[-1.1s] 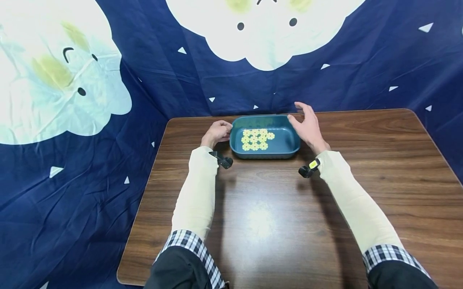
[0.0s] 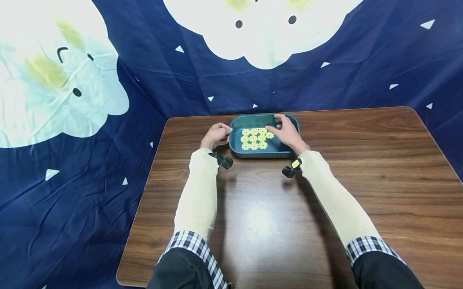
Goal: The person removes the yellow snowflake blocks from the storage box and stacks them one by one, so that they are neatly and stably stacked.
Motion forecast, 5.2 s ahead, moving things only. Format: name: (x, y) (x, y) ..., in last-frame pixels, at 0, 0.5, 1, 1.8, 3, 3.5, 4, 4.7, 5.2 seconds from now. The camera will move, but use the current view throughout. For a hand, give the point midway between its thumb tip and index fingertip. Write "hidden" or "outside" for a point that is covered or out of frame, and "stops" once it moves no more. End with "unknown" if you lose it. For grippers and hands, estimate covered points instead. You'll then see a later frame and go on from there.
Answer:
yellow snowflake block: (270, 135) (270, 135) (270, 135) (271, 136) (272, 120) (284, 115) (297, 116) (309, 123) (313, 129)
right hand: (265, 120) (264, 126) (263, 132) (266, 134) (270, 117) (283, 112) (296, 114) (308, 121) (313, 127)

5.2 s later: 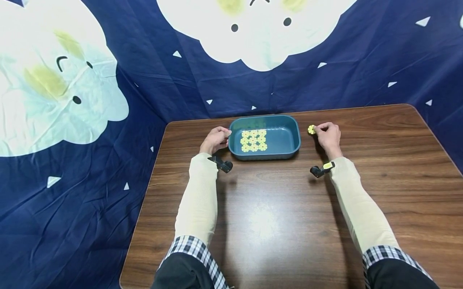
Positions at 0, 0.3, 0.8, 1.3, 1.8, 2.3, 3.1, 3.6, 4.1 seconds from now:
right hand: (312, 127) (313, 130) (315, 132) (317, 131) (315, 126) (308, 118) (289, 113) (276, 116) (265, 123)

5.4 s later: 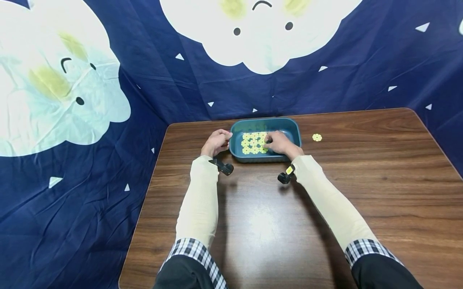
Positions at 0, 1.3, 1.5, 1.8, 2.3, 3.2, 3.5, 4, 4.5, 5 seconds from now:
yellow snowflake block: (263, 149) (263, 148) (262, 146) (263, 143) (264, 135) (283, 124) (289, 123) (301, 122) (309, 127) (317, 132)
right hand: (258, 144) (259, 147) (258, 145) (259, 141) (262, 133) (281, 123) (289, 121) (301, 122) (309, 126) (318, 131)

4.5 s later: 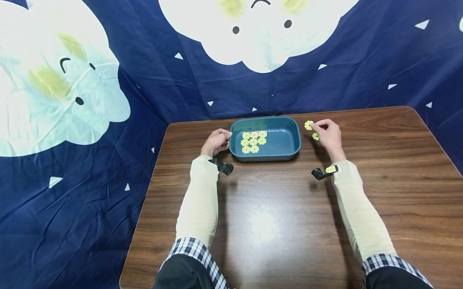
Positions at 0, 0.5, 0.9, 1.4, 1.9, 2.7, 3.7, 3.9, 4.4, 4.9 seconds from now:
yellow snowflake block: (309, 125) (317, 131) (317, 134) stops
right hand: (309, 124) (317, 130) (318, 133) (318, 134) (318, 134) (317, 134) (317, 125) (314, 123) (303, 118) (290, 118)

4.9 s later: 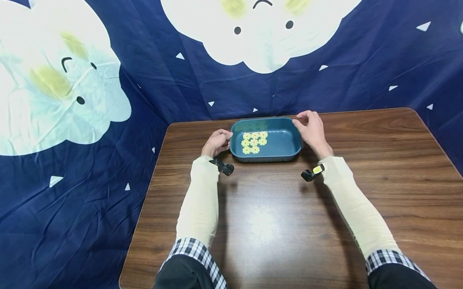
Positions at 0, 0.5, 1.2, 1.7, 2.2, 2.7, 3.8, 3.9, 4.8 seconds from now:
yellow snowflake block: (263, 142) (263, 142) (263, 142) (263, 142) (263, 142) (265, 143) (264, 136) (265, 134) (282, 125)
right hand: (291, 118) (274, 124) (262, 135) (258, 139) (256, 142) (260, 143) (262, 132) (262, 131) (281, 123)

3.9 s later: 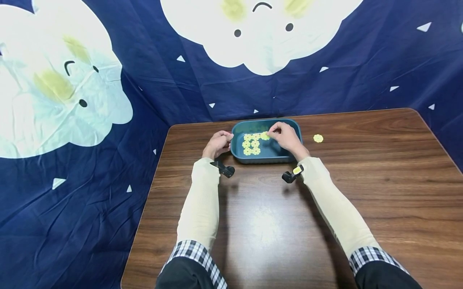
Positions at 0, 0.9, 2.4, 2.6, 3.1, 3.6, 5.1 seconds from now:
yellow snowflake block: (265, 136) (282, 126) (313, 127) (316, 130) (318, 136) stops
right hand: (263, 133) (281, 124) (314, 125) (316, 128) (318, 134) (319, 135) (323, 134)

